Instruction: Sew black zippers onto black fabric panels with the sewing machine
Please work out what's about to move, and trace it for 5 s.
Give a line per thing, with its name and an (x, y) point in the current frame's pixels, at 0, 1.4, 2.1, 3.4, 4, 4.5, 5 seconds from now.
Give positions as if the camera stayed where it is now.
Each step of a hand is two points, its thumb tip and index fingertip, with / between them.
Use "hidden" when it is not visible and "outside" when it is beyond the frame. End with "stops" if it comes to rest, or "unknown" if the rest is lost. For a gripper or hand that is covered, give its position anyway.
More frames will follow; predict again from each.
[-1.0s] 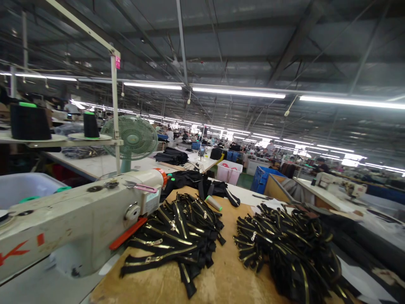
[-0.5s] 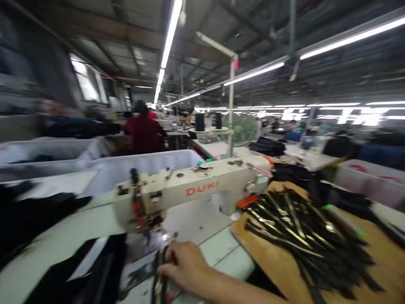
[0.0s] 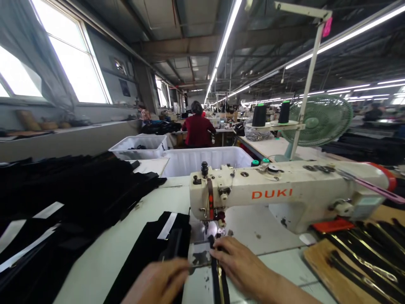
black zipper with gold teeth: (219, 274) (217, 264) (213, 258) (212, 258) (213, 254) (218, 284) (224, 276)
black fabric panel with leather strip and white label: (154, 255) (181, 245) (176, 247) (176, 241) (176, 236) (174, 281) outside
right hand: (222, 263)/(207, 254) (213, 262)/(209, 253) (216, 252)/(207, 239) (216, 243)/(206, 233) (218, 241)/(208, 233) (232, 269)/(215, 249) (245, 291)/outside

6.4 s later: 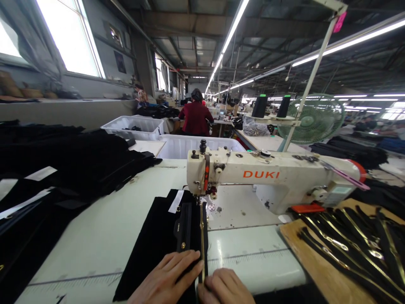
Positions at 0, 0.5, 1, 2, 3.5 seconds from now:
black zipper with gold teeth: (203, 245) (201, 219) (201, 217) (203, 231) (200, 214)
black fabric panel with leather strip and white label: (165, 241) hidden hidden (171, 216) (171, 195)
right hand: (209, 278)/(201, 285) (201, 227)/(197, 223) (212, 208)/(204, 200) (208, 201)/(204, 200) (210, 217)/(198, 213)

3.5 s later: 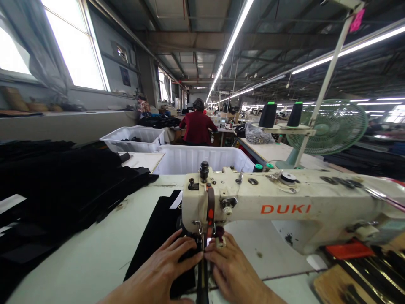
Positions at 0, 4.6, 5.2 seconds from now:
black zipper with gold teeth: (203, 266) (208, 283) (204, 279)
black fabric panel with leather strip and white label: (163, 236) (251, 282) (246, 275)
right hand: (216, 268)/(200, 262) outside/(205, 284) (210, 280)/(202, 266)

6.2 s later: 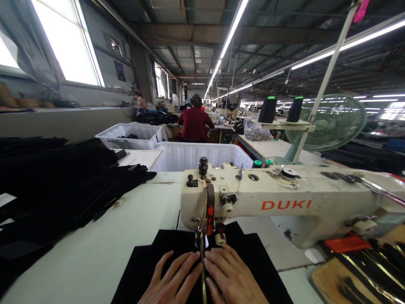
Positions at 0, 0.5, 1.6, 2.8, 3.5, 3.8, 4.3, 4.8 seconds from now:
black zipper with gold teeth: (203, 270) (204, 270) (203, 266) (207, 295) outside (206, 298) outside (219, 289)
black fabric panel with leather strip and white label: (244, 266) (244, 266) (241, 257) (258, 297) outside outside outside (253, 271)
plain black fabric panel with tab: (160, 269) (160, 267) (159, 260) outside outside outside outside outside
left hand: (195, 298)/(204, 266) (194, 292)/(204, 265) (184, 285)/(203, 249) outside outside outside outside outside
right hand: (206, 274)/(200, 261) (212, 276)/(203, 264) (210, 256)/(197, 247) outside outside outside outside outside

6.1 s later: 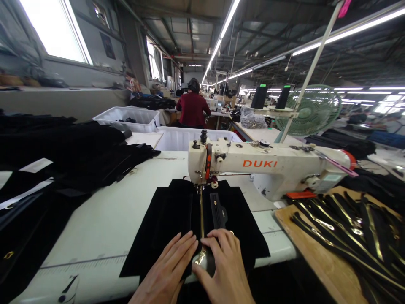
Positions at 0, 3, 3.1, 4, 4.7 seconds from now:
black zipper with gold teeth: (202, 221) (200, 203) (200, 202) (199, 190) (200, 189)
black fabric panel with leather strip and white label: (234, 223) (229, 204) (228, 203) (224, 193) (226, 194)
plain black fabric panel with tab: (165, 226) hidden (171, 198) (172, 189) (171, 187)
right hand: (200, 262)/(201, 244) (206, 219)/(201, 222) (204, 219)/(200, 220) (202, 205)/(199, 197) (205, 201)/(201, 189)

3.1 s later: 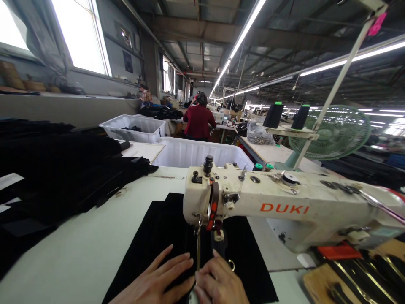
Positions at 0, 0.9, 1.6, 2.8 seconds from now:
black zipper with gold teeth: (198, 248) (198, 231) stops
black fabric panel with leather strip and white label: (237, 255) (232, 238) (233, 240) (232, 236)
plain black fabric panel with tab: (157, 247) (162, 228) (161, 226) (162, 224)
left hand: (178, 303)/(201, 283) (181, 259)/(197, 246) (175, 263)/(203, 247) (182, 251)/(194, 242)
right hand: (201, 280)/(195, 283) (201, 253)/(197, 242) (205, 247)/(201, 229) (200, 246)/(196, 244)

